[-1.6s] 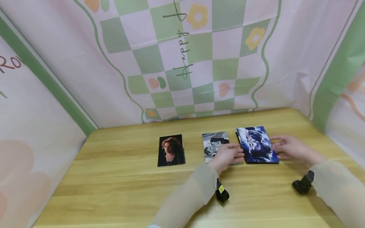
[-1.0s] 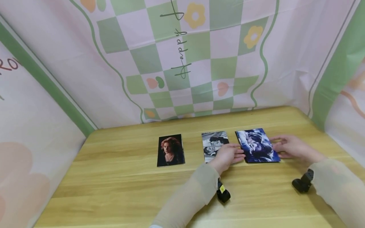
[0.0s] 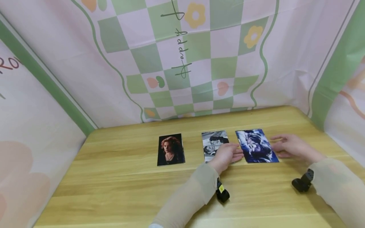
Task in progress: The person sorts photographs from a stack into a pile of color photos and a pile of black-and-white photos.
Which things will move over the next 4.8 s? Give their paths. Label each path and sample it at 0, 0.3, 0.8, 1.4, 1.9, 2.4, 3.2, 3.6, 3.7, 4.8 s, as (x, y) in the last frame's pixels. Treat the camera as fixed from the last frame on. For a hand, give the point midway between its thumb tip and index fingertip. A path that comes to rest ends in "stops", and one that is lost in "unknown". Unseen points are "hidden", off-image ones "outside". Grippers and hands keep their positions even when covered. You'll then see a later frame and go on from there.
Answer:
left hand: (246, 145) (246, 144) (236, 145) (219, 150) (195, 150) (171, 148) (159, 147) stops
right hand: (278, 143) (273, 141) (259, 144) (240, 147) (218, 145) (204, 142) (193, 143) (192, 143) (192, 143) (189, 145)

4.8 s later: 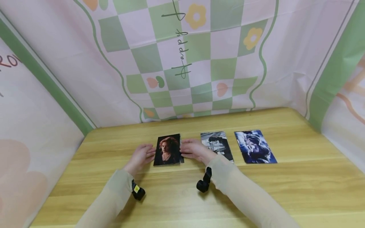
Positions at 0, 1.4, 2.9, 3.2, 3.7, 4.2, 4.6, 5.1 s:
color portrait photo of a red-haired woman: (168, 149) (165, 150) (193, 153) (202, 152) (227, 149) (248, 144) (254, 144) (255, 145)
left hand: (159, 147) (161, 149) (187, 152) (196, 151) (219, 147) (239, 145) (245, 145) (247, 145)
right hand: (189, 145) (185, 148) (213, 149) (223, 149) (248, 146) (268, 142) (275, 143) (276, 143)

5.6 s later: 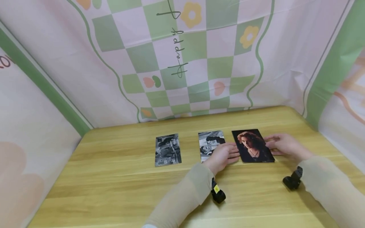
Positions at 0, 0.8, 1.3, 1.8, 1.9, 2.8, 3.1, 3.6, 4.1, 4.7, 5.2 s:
left hand: (244, 146) (242, 144) (234, 144) (217, 147) (213, 147) (172, 147) (162, 150) (158, 152) (160, 152) (163, 152) (164, 154)
right hand: (273, 143) (274, 138) (264, 136) (246, 139) (243, 140) (213, 141) (208, 143) (199, 143) (192, 144) (192, 144) (190, 146)

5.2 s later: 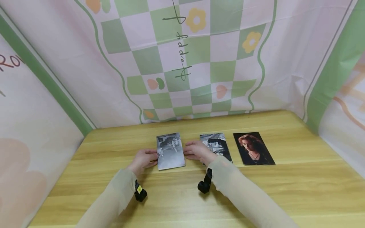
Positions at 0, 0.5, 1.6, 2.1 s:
black-and-white street scene photo: (171, 151) (177, 151) (208, 148) (216, 149)
left hand: (166, 155) (172, 153) (203, 150) (211, 150)
right hand: (192, 147) (197, 146) (228, 144) (236, 145)

